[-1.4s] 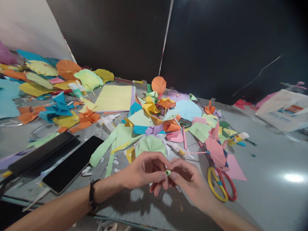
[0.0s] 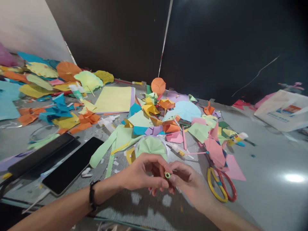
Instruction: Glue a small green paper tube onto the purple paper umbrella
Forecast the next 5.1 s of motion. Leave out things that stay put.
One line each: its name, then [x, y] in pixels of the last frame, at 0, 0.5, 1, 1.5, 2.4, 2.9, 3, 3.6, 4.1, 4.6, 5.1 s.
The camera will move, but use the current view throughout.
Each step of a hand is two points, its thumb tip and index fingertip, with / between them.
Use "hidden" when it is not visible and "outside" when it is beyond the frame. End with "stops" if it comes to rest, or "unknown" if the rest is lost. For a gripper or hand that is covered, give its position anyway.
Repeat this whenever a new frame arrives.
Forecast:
small green paper tube: [167, 175] [166, 176] [166, 175] [166, 169] [166, 168] [167, 173] stops
white glue bottle with yellow label: [178, 151] [178, 151] [178, 151] [190, 151] [179, 159] [195, 159] [191, 156] [181, 152] [180, 152] [183, 152] [183, 152]
left hand: [169, 187]/[170, 175] [171, 189]/[167, 178] [171, 187]/[164, 175] [173, 177]/[164, 169] [172, 177]/[166, 168] [171, 182]/[167, 175] [171, 183]/[168, 175] [171, 183]/[166, 179] [171, 184]/[168, 179] [171, 181]/[168, 176] [170, 180]/[167, 174]
right hand: [169, 175]/[167, 179] [183, 154]/[181, 149] [179, 153]/[175, 147] [197, 145]/[193, 150] [172, 160]/[176, 160] [196, 149]/[189, 161] [191, 147]/[188, 160] [186, 139]/[186, 157] [185, 138]/[187, 157] [187, 138]/[186, 156] [187, 141]/[185, 158]

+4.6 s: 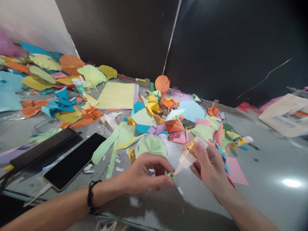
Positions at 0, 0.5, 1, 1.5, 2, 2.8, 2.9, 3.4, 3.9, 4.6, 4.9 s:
small green paper tube: [171, 175] [170, 174] [169, 174] [171, 176] [170, 179] [172, 172] [172, 171] [170, 168] [171, 170] [173, 173] [173, 173]
white glue bottle with yellow label: [191, 155] [191, 156] [190, 158] [200, 154] [197, 156] [180, 153] stops
pink paper umbrella: [221, 154] [221, 154] [221, 154] [221, 154] [221, 154] [221, 154] [232, 155] [229, 162] [220, 158] [210, 157] [209, 158]
left hand: [175, 184]/[172, 177] [175, 183]/[171, 176] [176, 185]/[170, 176] [174, 183]/[173, 179] [167, 182]/[174, 182] [173, 175]/[174, 174] [173, 174]/[175, 173] [172, 172]/[173, 168] [173, 176]/[175, 172] [174, 179]/[175, 174] [173, 179]/[175, 173]
right hand: [195, 141]/[192, 159] [196, 143]/[192, 160] [192, 145]/[192, 162] [206, 146]/[200, 156] [190, 160]/[189, 152] [206, 157]/[200, 158] [214, 159]/[204, 160] [210, 180]/[192, 179] [201, 176]/[185, 174] [200, 177]/[186, 179] [197, 178]/[183, 177]

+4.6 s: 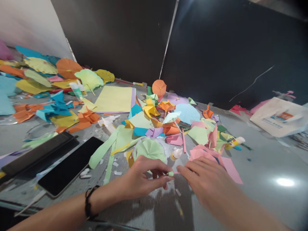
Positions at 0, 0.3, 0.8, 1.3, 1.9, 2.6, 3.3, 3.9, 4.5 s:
small green paper tube: [170, 174] [171, 173] [170, 174] [171, 173] [169, 170] [170, 171] [172, 175] [190, 181] [182, 169]
pink paper umbrella: [204, 155] [204, 157] [203, 156] [204, 156] [216, 179] [208, 145] [206, 151] stops
left hand: [171, 180]/[172, 175] [171, 180]/[172, 174] [170, 180]/[172, 174] [171, 179]/[173, 173] [171, 176]/[172, 172] [172, 173]/[171, 174] [174, 177]/[174, 182] [174, 189]/[175, 181] [169, 184]/[169, 187]
right hand: [196, 177]/[183, 179] [194, 178]/[180, 178] [195, 176]/[180, 177] [195, 176]/[177, 172] [213, 166]/[204, 167] [216, 138]/[216, 137] [177, 178]/[173, 175] [190, 183]/[188, 182] [182, 172]/[180, 172]

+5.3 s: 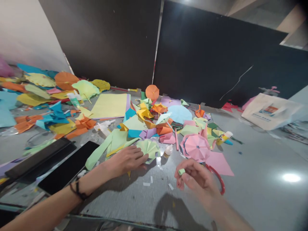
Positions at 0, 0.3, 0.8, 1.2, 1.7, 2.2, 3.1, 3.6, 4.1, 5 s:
small green paper tube: [181, 172] [193, 176] [161, 170] [156, 168] [159, 166] [165, 167] [161, 169] [157, 171] [156, 171] [154, 171]
purple paper umbrella with green underside: [147, 150] [153, 169] [147, 177] [146, 173] [149, 167] [153, 169] stops
left hand: [147, 165]/[147, 161] [149, 151]/[145, 147] [135, 155]/[137, 156] [128, 156]/[133, 155] [128, 155]/[139, 154] [140, 154]/[142, 155] [144, 157]/[144, 155] [147, 158]/[144, 156] [151, 161]/[145, 157] [150, 161]/[146, 157]
right hand: [183, 174]/[179, 175] [193, 178]/[190, 179] [166, 172]/[162, 172] [158, 171]/[156, 170] [162, 168]/[159, 167] [166, 170]/[169, 171] [163, 173]/[161, 170] [161, 174]/[158, 172] [158, 174]/[156, 172] [156, 175]/[155, 173]

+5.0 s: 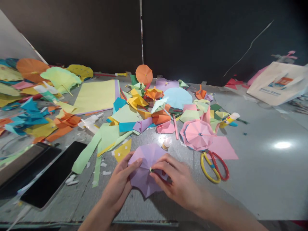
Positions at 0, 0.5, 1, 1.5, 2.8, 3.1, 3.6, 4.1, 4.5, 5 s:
small green paper tube: [151, 170] [151, 168] [152, 168] [151, 167] [151, 166] [151, 165] [149, 164] [150, 166] stops
left hand: [145, 159]/[140, 153] [145, 158]/[141, 152] [144, 158]/[141, 152] [142, 157]/[141, 152] [138, 156]/[140, 153] [138, 155]/[140, 152] [136, 152]/[140, 148] [138, 155]/[140, 150] [140, 157]/[139, 154] [140, 157]/[140, 153]
right hand: [153, 174]/[151, 171] [154, 172]/[151, 171] [154, 171]/[151, 170] [153, 172]/[153, 168] [154, 169]/[152, 169] [153, 171]/[152, 166] [156, 176]/[150, 165] [155, 172]/[151, 164] [154, 171]/[151, 168] [157, 168]/[152, 167]

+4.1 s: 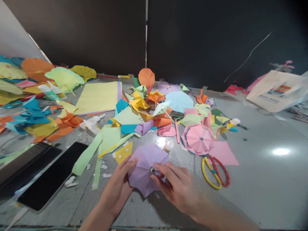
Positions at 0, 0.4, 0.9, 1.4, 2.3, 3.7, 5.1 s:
right hand: [157, 176]/[153, 168] [156, 175]/[153, 171] [159, 172]/[154, 171] [155, 184]/[153, 166] [157, 176]/[154, 166] [157, 178]/[152, 174] [157, 179]/[152, 175]

